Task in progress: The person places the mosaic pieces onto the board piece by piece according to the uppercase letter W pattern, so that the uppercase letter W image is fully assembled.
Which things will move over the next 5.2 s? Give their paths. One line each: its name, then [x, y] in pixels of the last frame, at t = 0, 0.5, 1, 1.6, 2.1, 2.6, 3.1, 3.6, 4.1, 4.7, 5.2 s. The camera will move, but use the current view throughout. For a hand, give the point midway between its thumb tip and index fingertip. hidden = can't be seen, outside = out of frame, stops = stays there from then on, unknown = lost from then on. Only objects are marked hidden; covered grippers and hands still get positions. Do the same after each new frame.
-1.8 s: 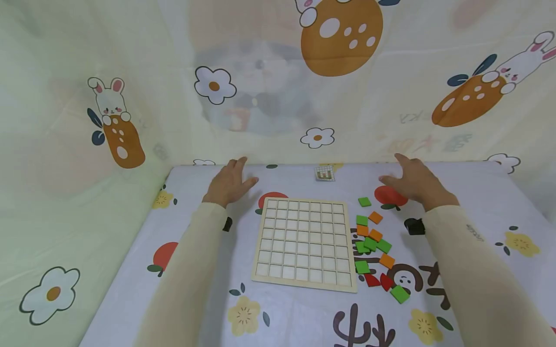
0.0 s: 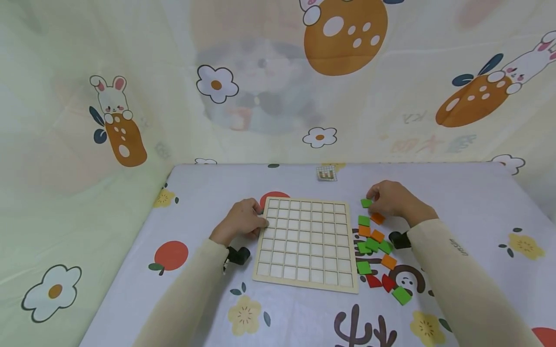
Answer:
green square tile: [367, 202] [367, 204] [366, 203] [363, 200] [363, 199] [362, 201] [350, 204] [338, 212] [334, 215] stops
right hand: [375, 204] [374, 206] [374, 204] [370, 197] [369, 200] [368, 201] [357, 207] [345, 215] [343, 216] stops

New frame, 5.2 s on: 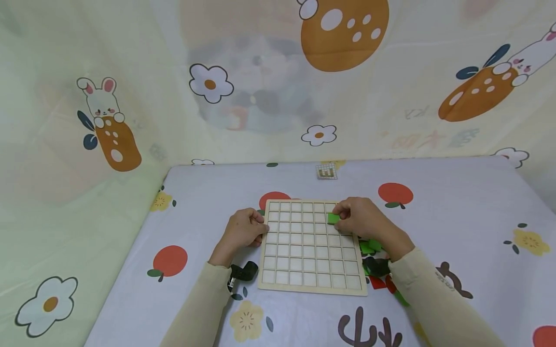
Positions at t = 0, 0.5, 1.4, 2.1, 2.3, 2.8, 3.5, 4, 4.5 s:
right hand: [341, 219] [342, 224] [341, 226] [340, 226] [340, 226] [341, 226] [343, 220] [358, 216] [376, 208]

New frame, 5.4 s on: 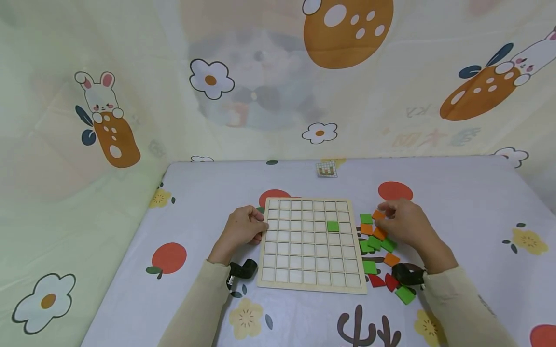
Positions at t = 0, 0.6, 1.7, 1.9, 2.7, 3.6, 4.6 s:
orange square tile: [379, 215] [378, 215] [382, 221] [378, 220] [356, 225] [337, 233] [334, 236]
right hand: [382, 214] [384, 216] [387, 222] [384, 220] [361, 225] [345, 233] [344, 238]

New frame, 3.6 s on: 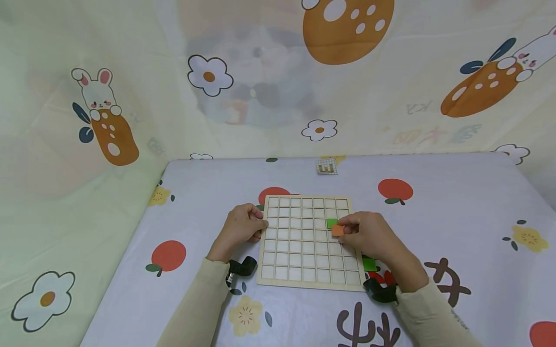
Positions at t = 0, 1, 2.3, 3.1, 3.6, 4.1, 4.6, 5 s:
right hand: [345, 230] [344, 235] [342, 234] [343, 232] [350, 223] [364, 221] [377, 228] [384, 238]

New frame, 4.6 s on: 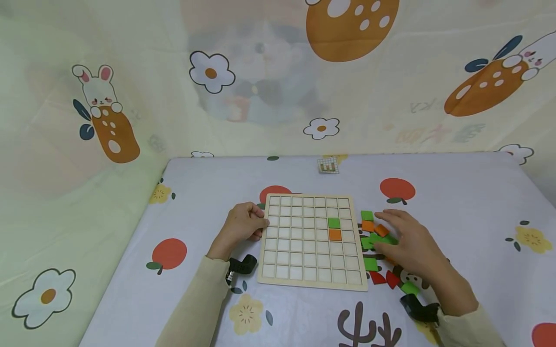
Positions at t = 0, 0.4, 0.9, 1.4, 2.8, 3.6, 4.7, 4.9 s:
green square tile: [390, 240] [390, 240] [390, 241] [389, 242] [380, 237] [356, 240] [338, 247] [338, 247]
right hand: [379, 228] [386, 237] [392, 242] [391, 242] [386, 239] [362, 240] [348, 248] [347, 247]

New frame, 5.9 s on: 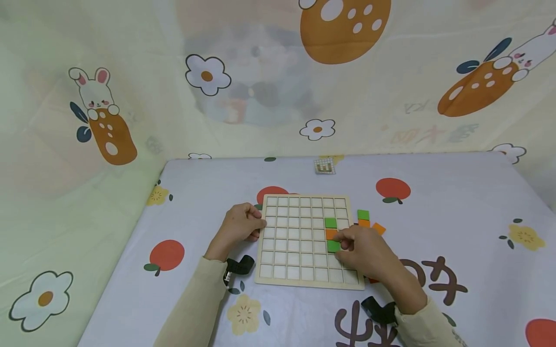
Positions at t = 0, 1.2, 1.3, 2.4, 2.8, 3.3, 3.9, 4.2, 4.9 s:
red tile: [389, 278] [389, 278] [389, 278] [389, 278] [389, 278] [389, 277] [383, 268] [368, 262] [344, 260]
right hand: [343, 246] [341, 245] [341, 245] [379, 249] [390, 267] [392, 276] [389, 266] [375, 260] [353, 256]

